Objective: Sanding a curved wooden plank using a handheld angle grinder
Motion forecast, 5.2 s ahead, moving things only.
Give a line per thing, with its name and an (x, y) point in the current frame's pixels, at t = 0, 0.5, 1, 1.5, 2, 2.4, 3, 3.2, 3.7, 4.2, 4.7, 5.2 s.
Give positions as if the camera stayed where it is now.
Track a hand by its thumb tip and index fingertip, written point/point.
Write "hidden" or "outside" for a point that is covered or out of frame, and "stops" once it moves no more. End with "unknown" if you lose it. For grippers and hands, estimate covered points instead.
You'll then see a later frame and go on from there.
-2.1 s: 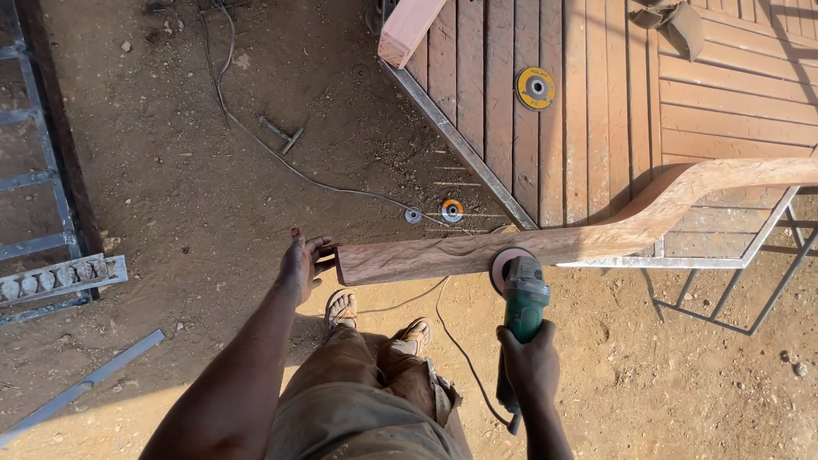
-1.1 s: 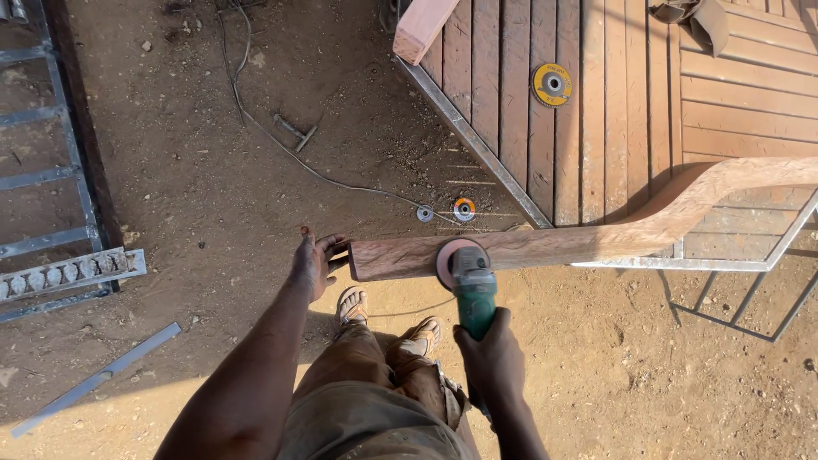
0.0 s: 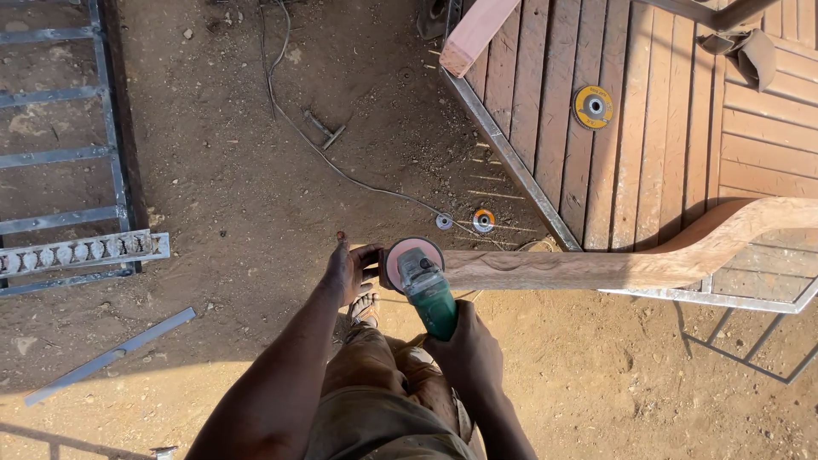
green angle grinder: (428, 294) (425, 285) (552, 312) (511, 303) (614, 316) (568, 322) (621, 321) (615, 320) (712, 332) (684, 311) (663, 307) (722, 310)
curved wooden plank: (633, 270) (629, 269) (634, 267) (642, 268) (651, 268) (650, 271) (654, 273) (647, 271) (644, 270) (651, 271) stops
left hand: (345, 240)/(384, 248) (333, 244)/(374, 247) (349, 239)/(380, 246) (391, 230)/(387, 239) (378, 238)/(382, 253) (380, 230)/(378, 246) (493, 298)/(478, 258) (479, 295)/(473, 252) (467, 282)/(474, 248) (527, 297)/(528, 249) (530, 284)/(539, 247) (527, 284)/(541, 257)
right hand: (427, 340)/(454, 315) (425, 329)/(450, 306) (528, 338)/(556, 346) (503, 344)/(525, 336) (590, 343)/(614, 350) (564, 363)/(586, 354) (613, 358)/(633, 351) (618, 360)/(636, 347) (691, 350)/(713, 354) (678, 344)/(696, 338) (656, 343)/(678, 334) (703, 335)/(730, 329)

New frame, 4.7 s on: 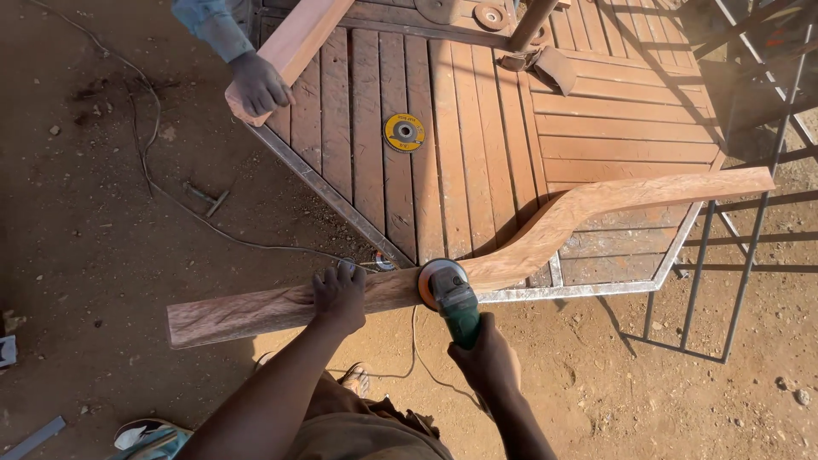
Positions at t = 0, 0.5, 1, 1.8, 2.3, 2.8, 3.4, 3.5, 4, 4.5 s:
green angle grinder: (458, 308) (520, 299) (445, 316) (430, 294) (526, 282) (548, 260) (551, 260) (548, 268) (620, 226) (611, 208)
curved wooden plank: (478, 275) (474, 276) (473, 275) (473, 273) (469, 273) (485, 274) (485, 273) (476, 275) (489, 272) (513, 263)
left hand: (355, 312)/(358, 272) (351, 313)/(356, 282) (353, 311)/(356, 276) (351, 310)/(357, 274) (358, 310)/(358, 279) (425, 305)/(421, 270) (431, 304)/(426, 269) (429, 307)/(422, 268) (451, 312)/(436, 267) (492, 252)/(476, 256)
right hand: (455, 347)/(477, 333) (506, 329)/(534, 318) (450, 355)/(470, 334) (435, 333)/(454, 312) (508, 309)/(538, 300) (546, 297)/(565, 275) (557, 294)/(573, 273) (560, 298)/(574, 276) (609, 250)/(629, 241) (606, 234)/(624, 224)

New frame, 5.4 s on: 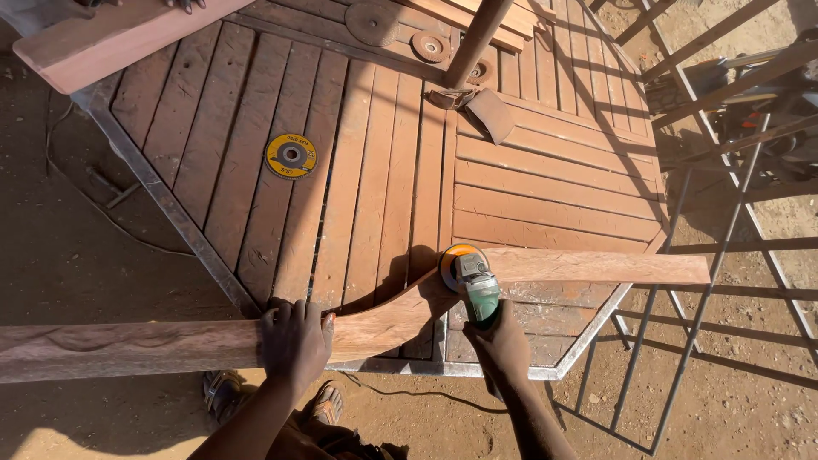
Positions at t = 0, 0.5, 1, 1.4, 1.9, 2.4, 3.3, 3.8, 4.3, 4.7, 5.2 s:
green angle grinder: (479, 293) (432, 343) (506, 333) (459, 346) (448, 350) (511, 330) (525, 306) (415, 348) (400, 371) (464, 355) (413, 363)
left hand: (331, 316)/(314, 321) (321, 321)/(312, 323) (303, 326)/(288, 324) (284, 358)/(284, 320) (280, 347)/(284, 321) (296, 369)/(281, 320) (285, 365)/(280, 322) (277, 356)/(279, 323) (270, 352)/(279, 322) (248, 363)/(242, 319) (243, 361)/(241, 323)
right hand: (465, 328)/(495, 318) (433, 390)/(460, 358) (489, 359)/(518, 356) (457, 385)/(482, 366) (442, 392)/(469, 375) (496, 362)/(523, 356) (504, 332)/(534, 327) (410, 393)/(437, 365) (389, 416)/(421, 391) (444, 390)/(478, 386) (401, 405)/(432, 383)

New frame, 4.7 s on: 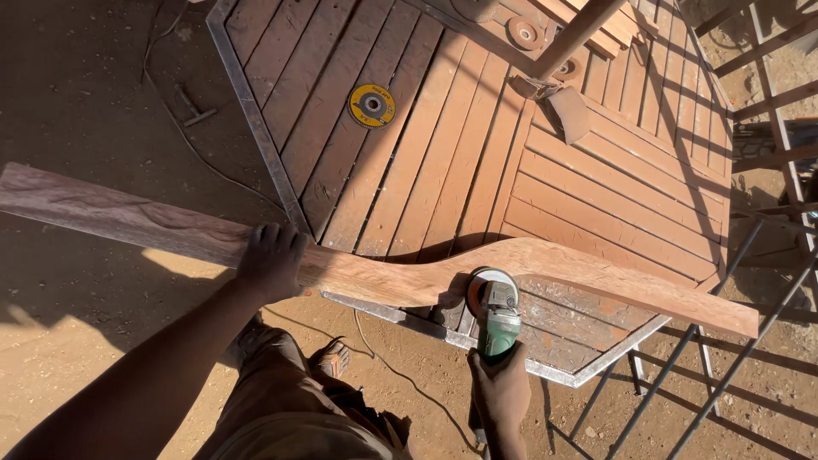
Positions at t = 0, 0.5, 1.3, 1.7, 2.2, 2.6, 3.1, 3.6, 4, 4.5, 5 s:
green angle grinder: (498, 326) (449, 321) (470, 300) (558, 283) (328, 292) (397, 324) (297, 300) (428, 324) (204, 254) (234, 284) (61, 238)
curved wooden plank: (396, 284) (389, 284) (390, 285) (401, 284) (383, 283) (367, 285) (371, 282) (363, 282) (343, 277) (319, 277) (328, 280)
left hand: (294, 284)/(300, 242) (292, 280)/(300, 245) (305, 295)/(300, 247) (297, 293)/(300, 244) (185, 272)/(184, 219) (187, 274)/(184, 216) (186, 273)/(182, 216) (182, 267)/(175, 216) (66, 181)/(35, 161) outside/(4, 182) outside/(17, 184)
right hand: (472, 353)/(505, 358) (429, 355)/(461, 344) (456, 334)/(485, 325) (524, 301)/(562, 304) (308, 336)/(336, 327) (365, 344)/(398, 354) (284, 344)/(312, 333) (393, 339)/(435, 346) (174, 299)/(224, 282) (191, 313)/(241, 317) (29, 290)/(88, 264)

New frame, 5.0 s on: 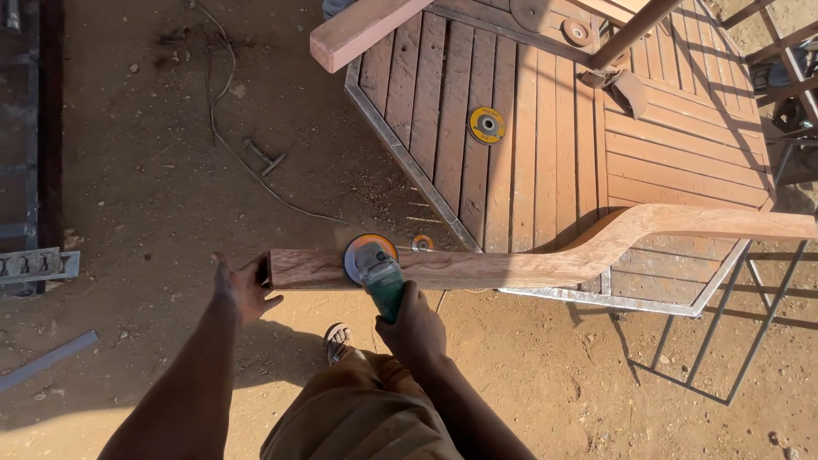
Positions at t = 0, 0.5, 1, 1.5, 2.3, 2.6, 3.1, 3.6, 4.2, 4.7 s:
green angle grinder: (382, 281) (471, 300) (377, 294) (502, 302) (457, 293) (465, 289) (417, 292) (350, 291) (424, 296) (424, 290)
curved wooden plank: (542, 270) (538, 271) (535, 271) (539, 271) (526, 258) (517, 253) (515, 255) (511, 258) stops
left hand: (215, 255)/(269, 252) (209, 254)/(271, 255) (216, 260)/(268, 256) (277, 257)/(277, 257) (274, 245)/(273, 254) (275, 243)/(271, 254) (272, 243)/(278, 252) (272, 245)/(276, 252) (255, 235)/(281, 248) (265, 249)/(275, 250)
right hand: (380, 323)/(405, 296) (456, 327)/(487, 325) (376, 335)/(400, 315) (485, 328)/(517, 325) (439, 321)/(468, 316) (441, 312)/(474, 315) (398, 320)/(428, 318) (344, 330)/(369, 314) (400, 321)/(434, 321) (403, 314)/(435, 311)

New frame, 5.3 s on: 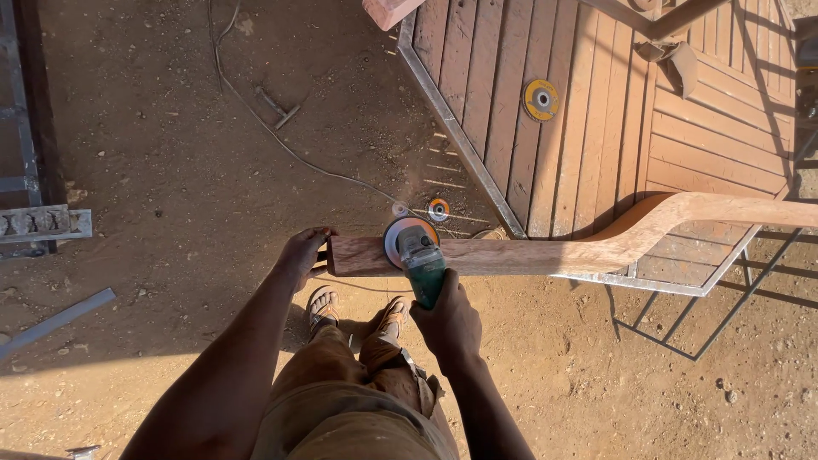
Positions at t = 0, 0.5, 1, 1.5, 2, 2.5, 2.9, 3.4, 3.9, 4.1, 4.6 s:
green angle grinder: (424, 270) (436, 271) (429, 278) (500, 297) (465, 295) (589, 304) (688, 289) (631, 269) (684, 247) (656, 256) (766, 221)
curved wooden plank: (578, 257) (576, 256) (573, 259) (580, 258) (584, 258) (598, 255) (611, 259) (614, 251) (615, 250) (609, 254) (642, 249)
left hand: (333, 231)/(334, 230) (297, 221)/(331, 229) (267, 222)/(322, 236) (307, 223)/(326, 236) (319, 228)/(339, 235) (361, 224)/(351, 225) (477, 245)/(461, 228) (486, 232)/(475, 230) (510, 230)/(499, 228) (549, 231)/(540, 233) (619, 230)/(607, 236)
right hand: (418, 310)/(445, 281) (425, 306)/(452, 294) (414, 313)/(444, 300) (480, 322)/(511, 319) (459, 332)/(480, 318) (578, 335)/(600, 324) (668, 304)/(691, 308) (632, 302)/(651, 288) (680, 274)/(693, 268) (664, 283)/(677, 267) (753, 242)/(769, 234)

